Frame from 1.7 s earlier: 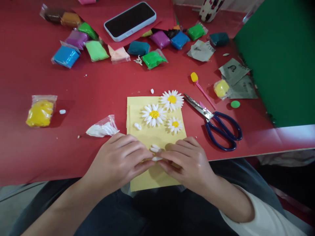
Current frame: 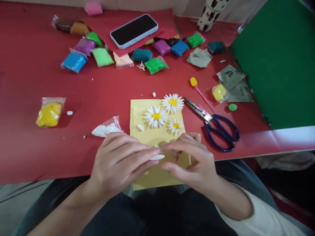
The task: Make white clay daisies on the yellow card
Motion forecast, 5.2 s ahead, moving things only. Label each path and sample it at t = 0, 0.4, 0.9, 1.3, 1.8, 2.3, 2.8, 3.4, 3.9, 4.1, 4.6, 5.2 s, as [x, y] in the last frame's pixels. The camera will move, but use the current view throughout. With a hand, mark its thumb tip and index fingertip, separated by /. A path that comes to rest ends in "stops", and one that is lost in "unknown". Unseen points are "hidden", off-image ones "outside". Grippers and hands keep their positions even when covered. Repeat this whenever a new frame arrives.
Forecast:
left hand: [158, 156]/[157, 153] [157, 158]/[157, 152] [158, 160]/[157, 150] [161, 161]/[159, 155] [154, 162]/[150, 142] [152, 157]/[152, 153] [151, 156]/[151, 156] [152, 156]/[148, 154] [153, 154]/[148, 153] [152, 154]/[147, 154] [154, 155]/[148, 152] [154, 151]/[151, 149]
right hand: [158, 163]/[161, 151] [163, 156]/[164, 154] [162, 158]/[163, 156] [162, 159]/[162, 158] [163, 157]/[163, 158] [161, 156]/[161, 157] [160, 157]/[162, 159] [159, 154]/[161, 157] [161, 153]/[162, 155] [161, 153]/[163, 154] [164, 155]/[166, 153] [163, 153]/[165, 151]

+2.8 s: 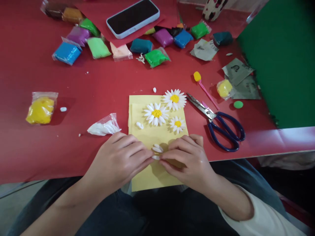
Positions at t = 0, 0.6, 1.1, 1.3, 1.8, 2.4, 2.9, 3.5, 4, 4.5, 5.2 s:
white clay petal: [156, 157] [155, 154] [155, 153] [155, 153] [156, 152] [156, 151] [155, 151] [155, 155] [145, 157] hidden hidden
cluster of white clay petals: [157, 148] [157, 148] [157, 148] [157, 148] [157, 148] [157, 148] [157, 148] [157, 149] [147, 150] [155, 146] [147, 135]
left hand: [151, 156]/[151, 155] [152, 156]/[147, 154] [153, 154]/[147, 153] [152, 154]/[147, 153] [153, 155]/[147, 152] [154, 151]/[151, 148] [143, 147]/[142, 137] [125, 125]/[149, 118] [123, 122]/[165, 120] [139, 142]/[153, 120] [153, 135]/[155, 138]
right hand: [160, 157]/[162, 159] [159, 154]/[161, 157] [161, 153]/[162, 155] [161, 153]/[163, 154] [164, 155]/[167, 153] [163, 152]/[165, 151] [160, 153]/[159, 139] [157, 154]/[156, 142] [151, 157]/[150, 151] [163, 142]/[157, 143] [163, 141]/[151, 134]

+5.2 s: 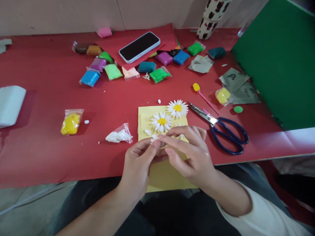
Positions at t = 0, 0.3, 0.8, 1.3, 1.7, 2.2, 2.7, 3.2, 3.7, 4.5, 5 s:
white clay petal: hidden hidden hidden [164, 162] [164, 157] [164, 155] [164, 155] hidden hidden hidden hidden
cluster of white clay petals: [156, 140] [156, 140] [165, 162] [165, 156] [164, 153] stops
small lump of white clay: [148, 132] [148, 132] [148, 132] [148, 132] [148, 132] [148, 132] [149, 133] hidden hidden hidden [152, 153]
left hand: [161, 140]/[163, 142] [161, 141]/[163, 142] [163, 159]/[171, 152] [159, 176]/[150, 135] [154, 173]/[145, 130] [147, 156]/[143, 127] [146, 138]/[151, 129] [177, 171]/[165, 138] [126, 110]/[169, 99] [123, 121]/[164, 109] [125, 122]/[160, 107]
right hand: [170, 144]/[159, 138] [168, 146]/[157, 139] [171, 153]/[161, 148] [164, 164]/[161, 150] [166, 157]/[164, 149] [174, 153]/[170, 145] [172, 148]/[168, 145] [163, 149]/[158, 151] [152, 173]/[144, 150] [155, 182]/[146, 156] [157, 174]/[149, 153]

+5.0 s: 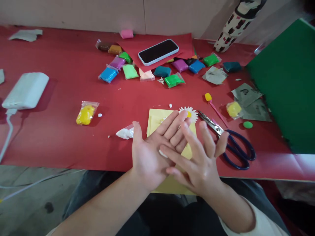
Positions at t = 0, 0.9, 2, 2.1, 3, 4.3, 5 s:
small lump of white clay: [163, 153] [186, 145] [186, 147] [187, 145] [184, 145] [188, 152] [188, 151]
left hand: [140, 120]/[176, 111] [193, 163]/[189, 112] [178, 144]/[181, 152] [178, 143]/[183, 149] [178, 144]/[184, 137] [186, 158]/[196, 145] [188, 158]/[182, 159]
right hand: [165, 174]/[159, 153] [185, 145]/[177, 143] [187, 144]/[184, 145] [190, 142]/[189, 143] [183, 143]/[180, 147] [188, 147]/[188, 168] [188, 154]/[178, 144]

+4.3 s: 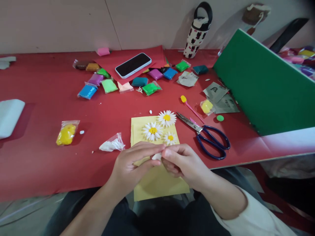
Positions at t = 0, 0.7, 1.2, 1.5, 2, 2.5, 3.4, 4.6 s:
small lump of white clay: [157, 157] [156, 155] [145, 167] [137, 175] [138, 173] [138, 174] hidden hidden
left hand: [162, 161]/[167, 148] [163, 161]/[159, 163] [120, 136]/[164, 126] [117, 134]/[157, 122] [119, 134]/[159, 124] [121, 134]/[158, 122] [124, 134]/[159, 125] unknown
right hand: [160, 151]/[166, 170] [160, 157]/[150, 151] [142, 193]/[130, 177] [144, 201]/[129, 183] [145, 199]/[134, 175] [145, 206]/[137, 174] [145, 206]/[139, 169] [138, 195]/[133, 169]

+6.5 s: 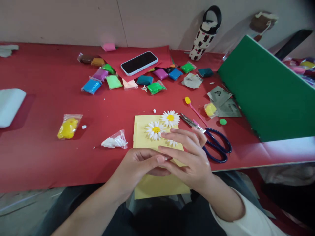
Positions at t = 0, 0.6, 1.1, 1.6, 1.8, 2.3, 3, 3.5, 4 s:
small lump of white clay: hidden hidden hidden [162, 153] [165, 155] [166, 159] [164, 157] [163, 160] [161, 161]
left hand: [167, 156]/[171, 160] [164, 153]/[169, 157] [163, 154]/[166, 158] [165, 154]/[167, 152] [164, 154]/[166, 157] [164, 153]/[168, 161] [162, 161]/[162, 149] [161, 162]/[164, 154] [163, 164]/[166, 154]
right hand: [162, 155]/[159, 154] [161, 154]/[159, 154] [162, 154]/[159, 154] [166, 151]/[162, 152] [163, 154]/[162, 151] [162, 155]/[160, 157] [166, 155]/[163, 155] [168, 156]/[166, 156] [169, 157]/[166, 159]

